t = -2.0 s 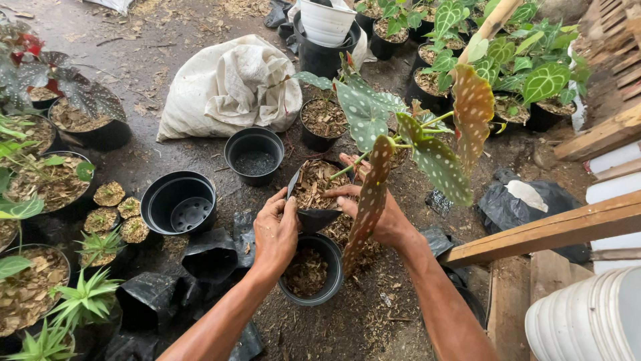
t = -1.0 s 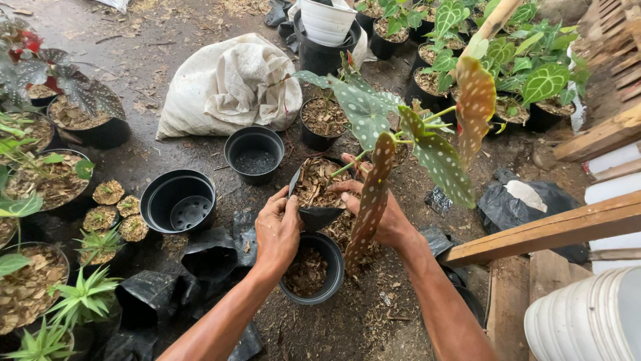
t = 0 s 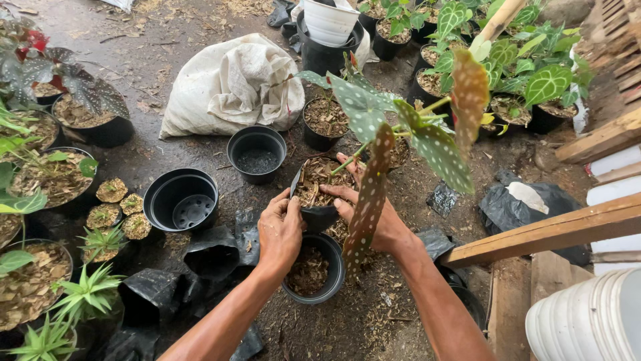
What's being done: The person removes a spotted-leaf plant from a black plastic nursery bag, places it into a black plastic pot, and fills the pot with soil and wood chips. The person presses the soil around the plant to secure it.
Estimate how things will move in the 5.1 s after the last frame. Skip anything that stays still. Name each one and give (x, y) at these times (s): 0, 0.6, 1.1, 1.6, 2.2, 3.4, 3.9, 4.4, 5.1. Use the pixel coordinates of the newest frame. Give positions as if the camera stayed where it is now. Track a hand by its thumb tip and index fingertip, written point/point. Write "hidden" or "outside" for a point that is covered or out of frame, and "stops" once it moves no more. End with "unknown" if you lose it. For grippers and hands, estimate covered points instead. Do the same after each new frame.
spotted-leaf begonia plant: (389, 143) (393, 149) (395, 151) (399, 153) (397, 152) (381, 132) (388, 137) stops
black plastic nursery bag: (317, 214) (318, 216) (318, 216) (320, 217) (320, 217) (321, 224) stops
left hand: (295, 198)/(300, 222) (296, 200)/(299, 222) (296, 199)/(299, 223) (298, 199)/(301, 224) (299, 200)/(301, 227) (295, 196)/(300, 214) (298, 202)/(300, 224) (300, 205)/(302, 226) (300, 201)/(309, 207)
right hand: (340, 205)/(326, 193) (350, 197)/(335, 193) (349, 193)/(346, 166) (353, 192)/(342, 199) (360, 187)/(352, 173) (361, 187)/(358, 178) (368, 183)/(365, 173) (362, 174)/(361, 169) (370, 178)/(363, 171)

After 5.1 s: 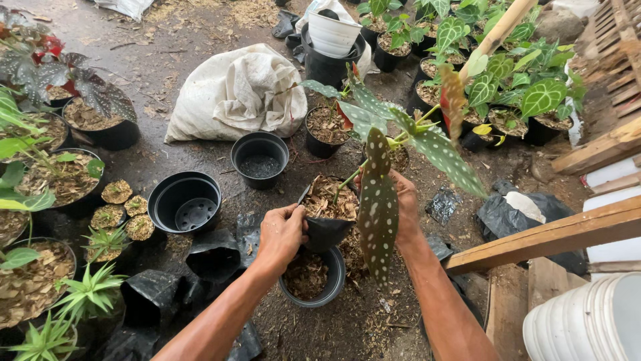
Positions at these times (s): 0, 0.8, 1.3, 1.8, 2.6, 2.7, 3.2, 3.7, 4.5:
spotted-leaf begonia plant: (391, 148) (384, 122) (395, 116) (405, 110) (392, 107) (394, 104) (392, 92) (371, 96) (337, 107)
black plastic nursery bag: (325, 230) (314, 217) (315, 191) (332, 196) (331, 194) (355, 193) (334, 200) (344, 201) (357, 213)
left hand: (302, 207)/(311, 212) (289, 175)/(289, 196) (278, 166)/(303, 173) (302, 186)/(309, 230) (359, 224)/(305, 167) (360, 225)/(304, 169) (348, 217)/(328, 193) (361, 222)/(315, 171) (357, 221)/(317, 173)
right hand: (370, 184)/(364, 178) (325, 247)/(330, 199) (310, 220)/(330, 185) (334, 220)/(356, 191) (355, 224)/(359, 201) (356, 217)/(356, 196) (341, 232)/(369, 189) (383, 218)/(387, 191) (376, 222)/(379, 197)

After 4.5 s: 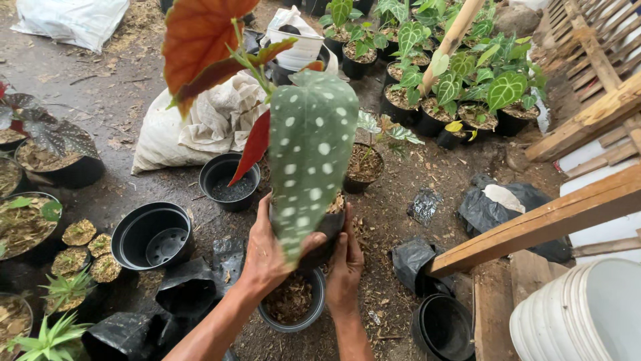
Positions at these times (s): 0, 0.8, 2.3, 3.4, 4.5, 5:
spotted-leaf begonia plant: (290, 125) (284, 121) (329, 120) (318, 130) (331, 131) (335, 142)
black plastic nursery bag: (322, 231) (311, 246) (322, 217) (311, 236) (289, 232) (273, 226)
left hand: (320, 239)/(278, 194) (311, 244)/(285, 202) (320, 238)/(270, 198) (313, 239)/(282, 198) (250, 213)/(282, 218) (243, 211)/(270, 214)
right hand: (342, 237)/(347, 211) (348, 248)/(337, 215) (340, 235)/(335, 212) (348, 231)/(330, 214) (306, 239)/(311, 214) (270, 251)/(290, 206)

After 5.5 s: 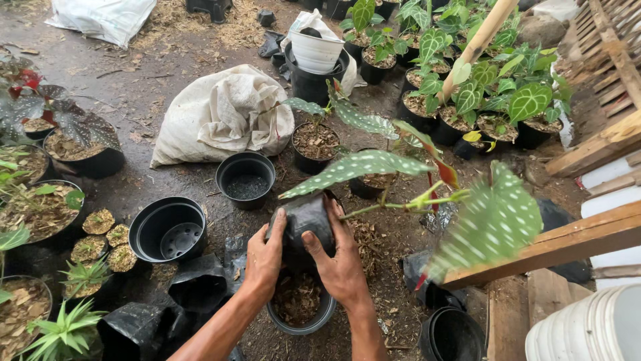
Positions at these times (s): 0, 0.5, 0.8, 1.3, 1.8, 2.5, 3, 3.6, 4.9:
spotted-leaf begonia plant: (416, 204) (424, 233) (419, 243) (421, 248) (424, 240) (423, 237) (419, 230) (413, 230) (400, 255)
black plastic nursery bag: (304, 227) (336, 226) (350, 220) (356, 220) (348, 229) (340, 232) (337, 232) (342, 231) (355, 232)
left hand: (280, 213)/(290, 225) (293, 221)/(302, 209) (339, 236)/(319, 193) (314, 227)/(286, 209) (327, 210)/(297, 219) (320, 216)/(297, 230) (306, 229)/(294, 229) (317, 233)/(295, 222) (340, 215)/(327, 209)
right hand: (304, 237)/(322, 198) (358, 225)/(346, 219) (380, 224)/(363, 210) (398, 230)/(387, 214) (370, 236)/(358, 221) (365, 239)/(356, 223) (363, 239)/(352, 227) (380, 237)/(364, 220) (395, 239)/(373, 222)

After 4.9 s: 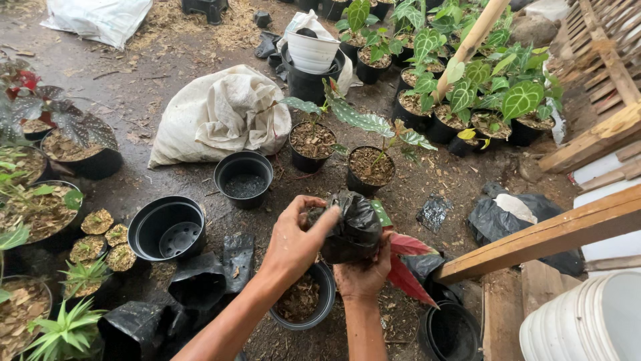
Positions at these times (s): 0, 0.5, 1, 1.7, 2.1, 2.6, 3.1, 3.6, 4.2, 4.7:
spotted-leaf begonia plant: (396, 251) (391, 246) (399, 259) (388, 266) (385, 269) (369, 242) (363, 241) (371, 244) (386, 245) (416, 233)
black plastic nursery bag: (351, 229) (348, 232) (354, 229) (365, 228) (368, 221) (309, 206) (237, 290) stops
left hand: (336, 212)/(322, 206) (344, 217)/(331, 214) (332, 228)/(323, 222) (359, 215)/(352, 214) (364, 206)/(357, 203) (272, 162)/(265, 158) (250, 200)/(237, 191) (365, 254)/(333, 204) (373, 254)/(331, 208) (319, 223)/(314, 220)
right hand: (390, 236)/(369, 219) (377, 236)/(358, 219) (392, 237)/(372, 222) (391, 239)/(362, 214) (388, 242)/(367, 219) (392, 238)/(367, 225) (397, 240)/(377, 221) (377, 236)/(356, 222) (378, 246)/(342, 217) (333, 233)/(341, 221)

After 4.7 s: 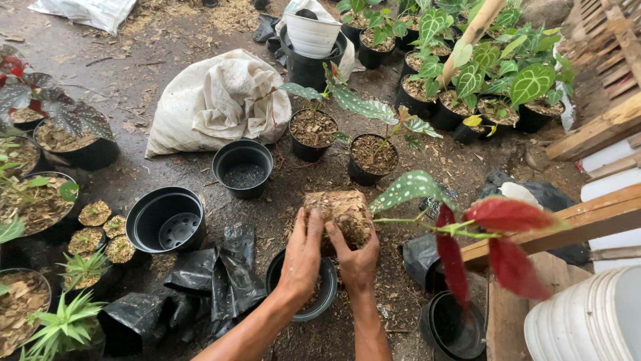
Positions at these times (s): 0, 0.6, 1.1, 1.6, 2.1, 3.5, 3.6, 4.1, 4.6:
spotted-leaf begonia plant: (416, 223) (362, 178) (324, 171) (319, 183) (316, 189) (350, 197) (357, 197) (352, 200) (328, 211)
left hand: (316, 213)/(311, 209) (287, 204)/(317, 205) (281, 204)/(305, 207) (293, 220)/(317, 236) (300, 224)/(322, 239) (292, 213)/(309, 229) (294, 211)/(310, 230) (300, 221)/(308, 230) (290, 250)/(301, 253)
right hand: (331, 223)/(339, 210) (295, 245)/(331, 193) (328, 261)/(331, 245) (341, 224)/(334, 202) (375, 207)/(364, 199) (366, 232)/(349, 225) (362, 234)/(348, 230) (353, 239)/(333, 244) (324, 254)/(317, 256)

